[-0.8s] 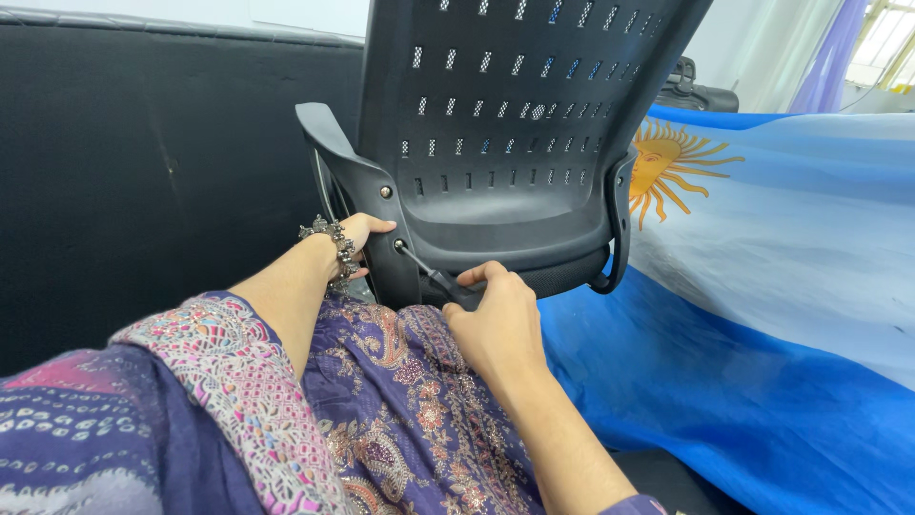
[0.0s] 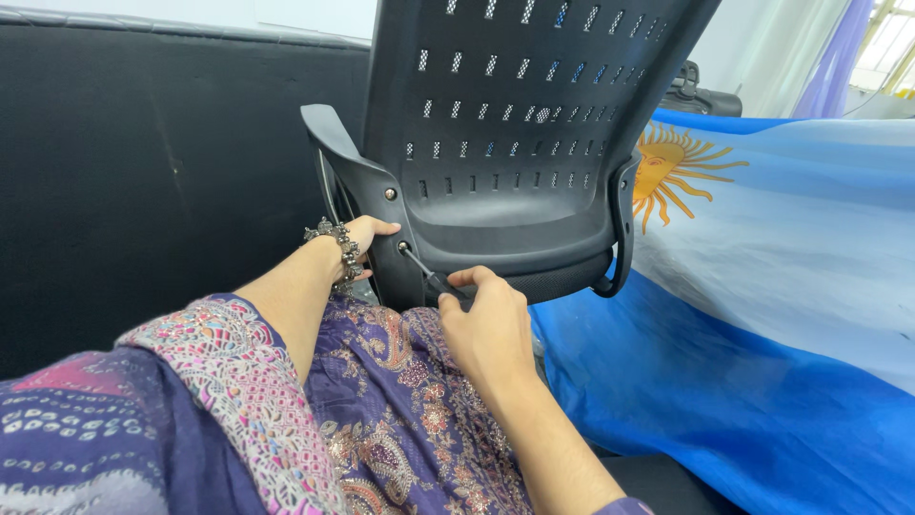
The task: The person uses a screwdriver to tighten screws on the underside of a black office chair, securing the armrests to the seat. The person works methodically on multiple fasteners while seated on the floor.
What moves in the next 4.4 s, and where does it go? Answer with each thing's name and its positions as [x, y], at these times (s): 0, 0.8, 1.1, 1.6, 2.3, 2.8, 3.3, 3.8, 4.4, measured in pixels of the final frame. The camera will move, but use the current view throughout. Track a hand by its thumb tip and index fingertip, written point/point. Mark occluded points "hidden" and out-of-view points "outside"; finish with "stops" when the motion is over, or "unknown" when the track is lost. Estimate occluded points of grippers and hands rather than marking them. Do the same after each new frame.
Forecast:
left hand: [397, 227]/[396, 239] [395, 226]/[393, 238] [398, 229]/[397, 243] [407, 242]/[375, 266] [388, 219]/[394, 237] [421, 247]/[425, 257] [378, 213]/[357, 223] [384, 190]/[371, 228] [400, 189]/[354, 217]
right hand: [446, 293]/[459, 275] [457, 297]/[453, 291] [460, 305]/[440, 307] [430, 306]/[441, 290] [459, 281]/[434, 286] [451, 262]/[428, 280] [430, 302]/[448, 274] [454, 294]/[428, 301] [440, 305]/[452, 296]

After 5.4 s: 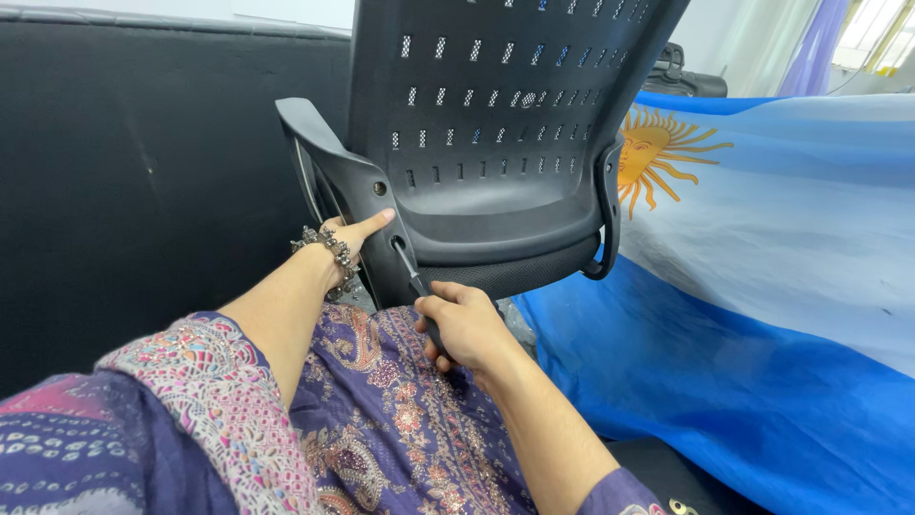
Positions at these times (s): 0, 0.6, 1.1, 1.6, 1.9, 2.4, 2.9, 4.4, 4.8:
black-handled screwdriver: [422, 290] [432, 293] [424, 290] [431, 286] [440, 286] [436, 297] [479, 267] [472, 185] [578, 174]
black office chair with perforated backrest: [490, 176] [493, 183] [495, 181] [496, 180] [496, 181] [497, 180] [494, 180] [493, 189] [524, 201]
left hand: [393, 211]/[372, 219] [402, 228]/[370, 234] [404, 227]/[359, 238] [404, 228]/[360, 242] [405, 228]/[366, 242] [403, 227]/[372, 244] [405, 230]/[381, 249] [392, 166]/[354, 163] [466, 194]/[434, 186]
right hand: [423, 304]/[439, 282] [440, 281]/[431, 300] [445, 294]/[437, 278] [439, 301]/[450, 285] [456, 279]/[432, 295] [455, 278]/[413, 297] [441, 292]/[474, 304] [476, 210]/[478, 194] [581, 213]/[581, 211]

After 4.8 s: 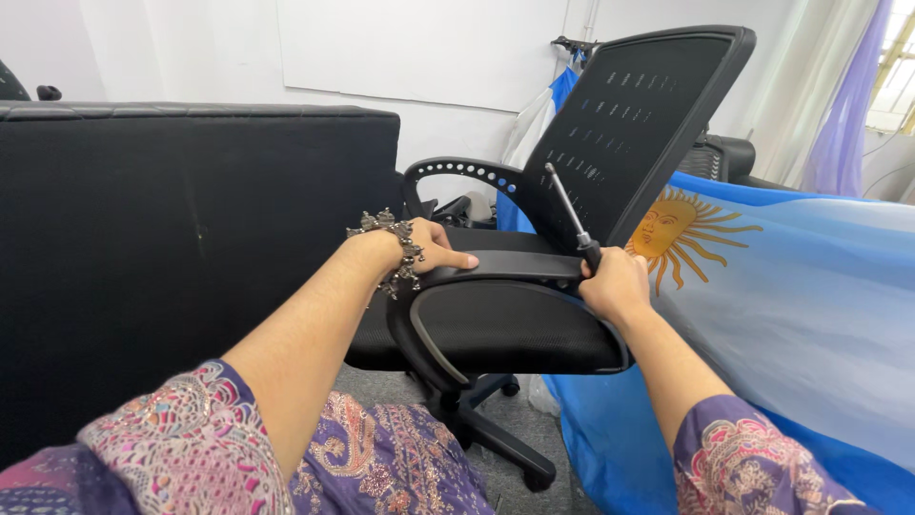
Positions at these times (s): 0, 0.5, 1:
black-handled screwdriver: [586, 245] [603, 258] [633, 263]
black office chair with perforated backrest: [529, 279] [505, 269] [469, 262]
left hand: [474, 268]/[444, 256] [532, 305]/[556, 264] [566, 328]/[562, 294]
right hand: [590, 283]/[590, 280] [547, 272]/[590, 301] [601, 286]/[621, 298]

